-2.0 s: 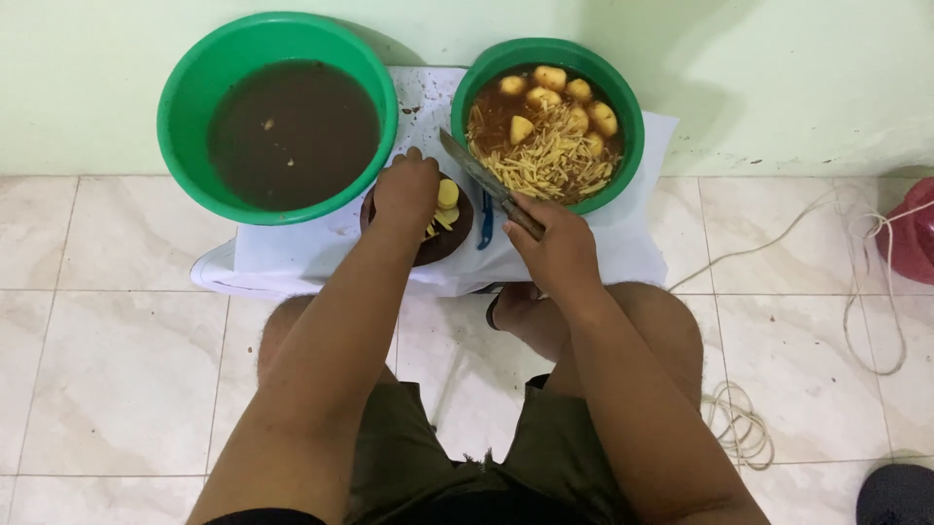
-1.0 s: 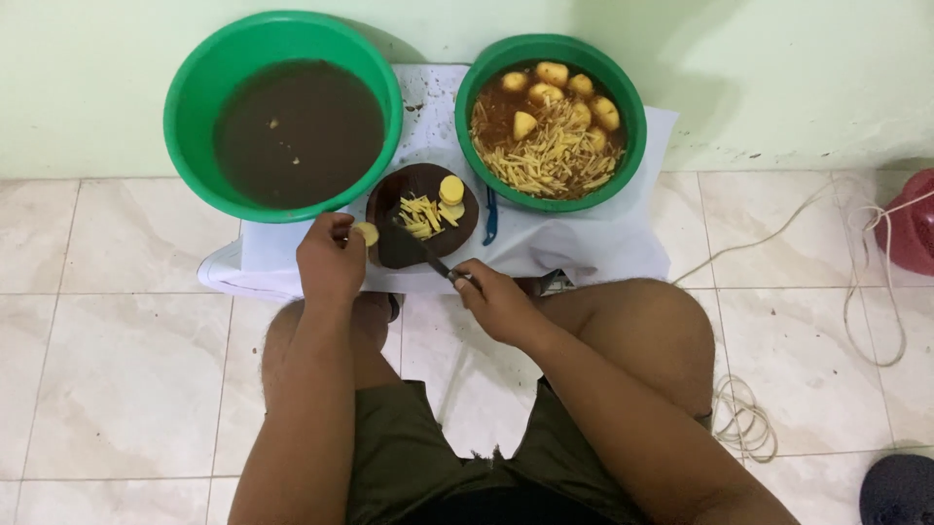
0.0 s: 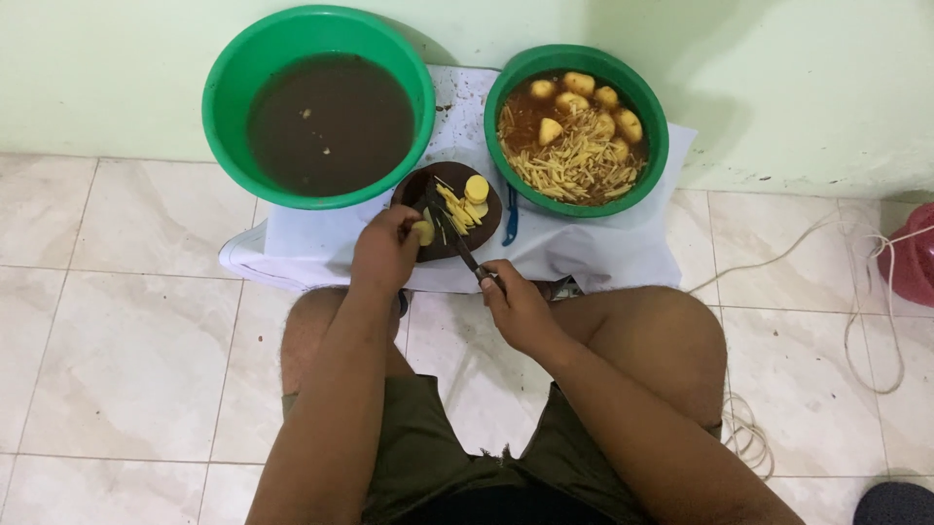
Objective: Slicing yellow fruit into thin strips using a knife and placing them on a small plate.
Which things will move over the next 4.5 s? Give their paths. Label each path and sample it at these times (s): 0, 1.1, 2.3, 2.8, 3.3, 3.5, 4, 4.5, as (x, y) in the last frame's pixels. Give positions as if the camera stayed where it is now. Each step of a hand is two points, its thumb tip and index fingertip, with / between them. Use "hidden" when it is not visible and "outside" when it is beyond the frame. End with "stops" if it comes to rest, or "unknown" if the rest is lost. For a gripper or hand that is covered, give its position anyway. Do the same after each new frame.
kitchen knife: (460, 245) (447, 242) (436, 247) stops
right hand: (491, 280)/(481, 273) (465, 286)/(448, 250) (463, 294)/(445, 258) (460, 291)/(443, 256) stops

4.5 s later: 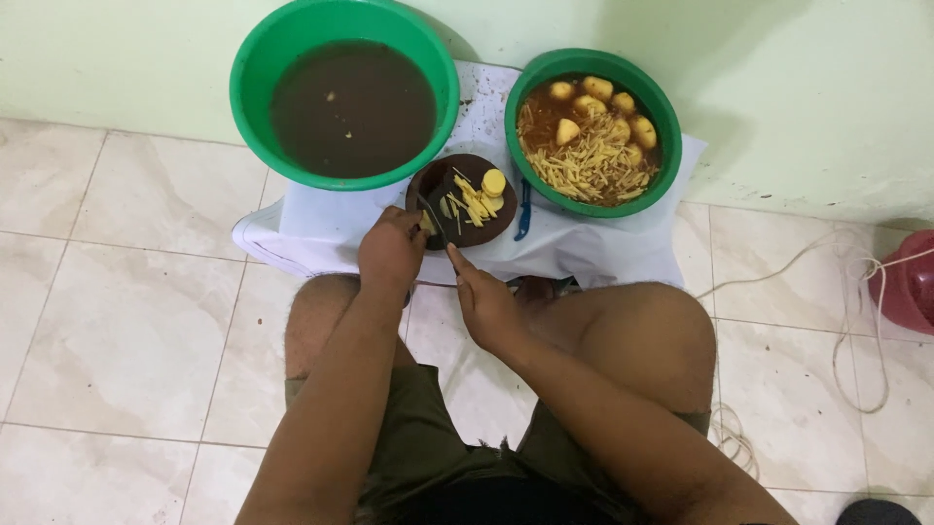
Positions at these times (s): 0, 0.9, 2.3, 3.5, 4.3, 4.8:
kitchen knife: (444, 238) (441, 231) (442, 237) (439, 243) (469, 231) (491, 255)
left hand: (424, 233)/(418, 218) (418, 232)/(417, 220) (419, 228)/(416, 222) (412, 226)/(413, 221) (464, 245)/(465, 220) (478, 226)/(463, 211)
right hand: (468, 279)/(453, 246) (460, 270)/(447, 236) (463, 277)/(450, 244) (462, 286)/(448, 253) (482, 261)/(482, 235) (511, 284)/(510, 267)

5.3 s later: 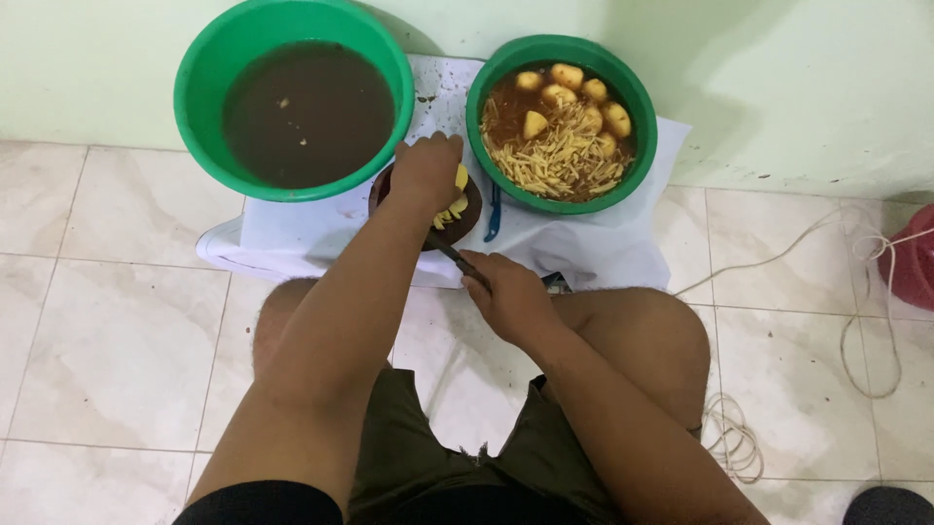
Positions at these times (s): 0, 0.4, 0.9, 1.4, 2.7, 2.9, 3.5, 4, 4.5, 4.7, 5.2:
kitchen knife: (452, 255) (428, 251) (439, 232) (415, 245) (424, 246) (417, 259) (416, 256) (408, 240) (404, 238) stops
round yellow slice: (460, 175) (423, 160) (385, 227) (392, 219) (365, 215) (370, 216) (389, 225) stops
left hand: (454, 188)/(449, 157) (417, 150)/(416, 139) (374, 220)/(375, 204) (402, 232)/(378, 206) (361, 214)/(356, 203) (363, 216)/(359, 207) (390, 237)/(381, 216) stops
right hand: (471, 275)/(460, 253) (457, 268)/(445, 258) (466, 257)/(456, 241) (439, 287)/(425, 249) (453, 297)/(435, 260) (449, 307)/(431, 272) (448, 308)/(430, 268) (432, 284)/(416, 245) (428, 279)/(411, 242) (432, 277)/(417, 239) (426, 278)/(410, 243)

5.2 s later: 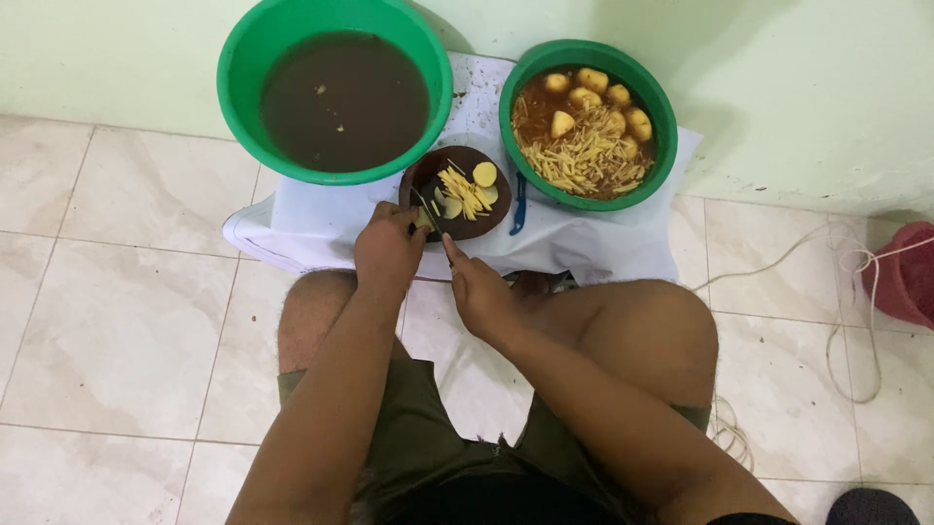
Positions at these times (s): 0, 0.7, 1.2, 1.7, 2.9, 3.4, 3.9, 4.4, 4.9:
right hand: (463, 272)/(447, 237) (468, 281)/(453, 248) (468, 278)/(452, 244) (468, 275)/(454, 242) (462, 275)/(448, 240) (464, 287)/(449, 253) (468, 276)/(455, 244) (470, 291)/(454, 257) (464, 276)/(452, 242)

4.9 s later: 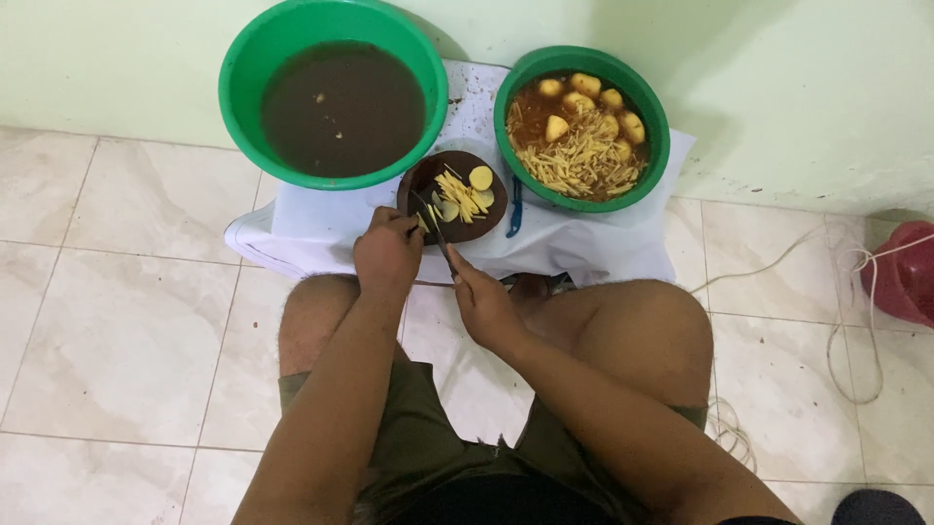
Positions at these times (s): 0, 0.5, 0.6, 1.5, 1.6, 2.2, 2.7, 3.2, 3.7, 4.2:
kitchen knife: (441, 238) (436, 237) (436, 235) (436, 234) (445, 235) (459, 234) (514, 230) (519, 228) (485, 248) (466, 247)
thin pale yellow slice: (450, 211) (450, 211) (450, 211) (450, 211) (450, 211) hidden hidden hidden (404, 203) (403, 224)
left hand: (417, 232)/(415, 225) (417, 231)/(417, 227) (416, 229)/(415, 226) (415, 225)/(417, 222) (419, 223)/(417, 220) (446, 236)/(440, 213) (450, 228)/(447, 223) (453, 214)/(438, 214) (400, 217)/(398, 210) (390, 226)/(393, 226)
right hand: (463, 279)/(451, 245) (462, 275)/(448, 243) (466, 270)/(450, 239) (469, 269)/(452, 240) (474, 268)/(458, 240) (481, 264)/(475, 244) (550, 269)/(539, 248) (544, 255)/(535, 236) (521, 272)/(502, 258) (501, 274)/(485, 262)

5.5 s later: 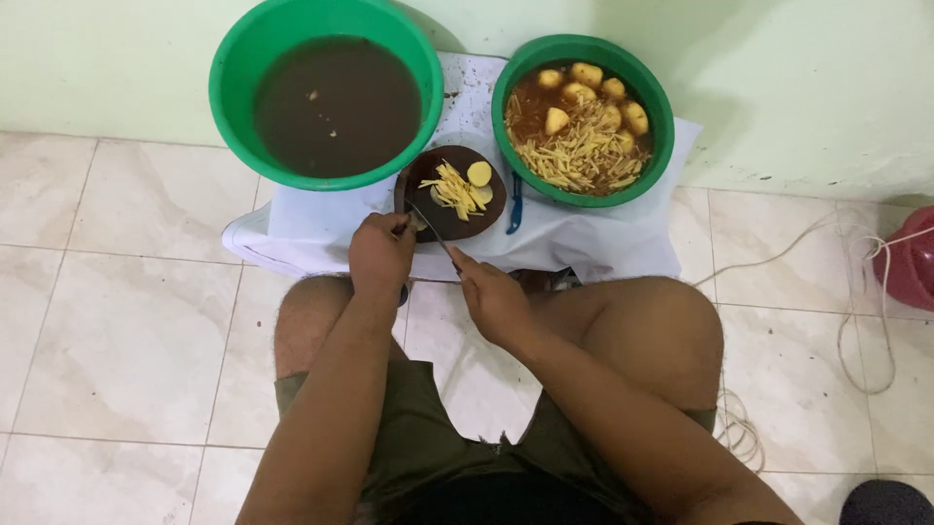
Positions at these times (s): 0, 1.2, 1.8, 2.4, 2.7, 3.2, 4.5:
kitchen knife: (436, 236) (428, 228) (424, 226) (423, 229) (421, 232) (466, 233) (460, 237)
round yellow slice: (479, 174) (479, 174) (479, 174) (479, 174) (479, 174) (479, 174) (420, 216)
left hand: (406, 228)/(402, 220) (403, 230)/(400, 224) (402, 228)/(399, 225) (402, 229)/(400, 226) (403, 230)/(401, 226) (421, 211)/(422, 212) (416, 226)/(410, 217)
right hand: (468, 275)/(451, 247) (458, 264)/(441, 236) (456, 264)/(437, 235) (455, 265)/(439, 238) (453, 269)/(436, 241) (493, 260)/(476, 233) (496, 265)/(476, 247)

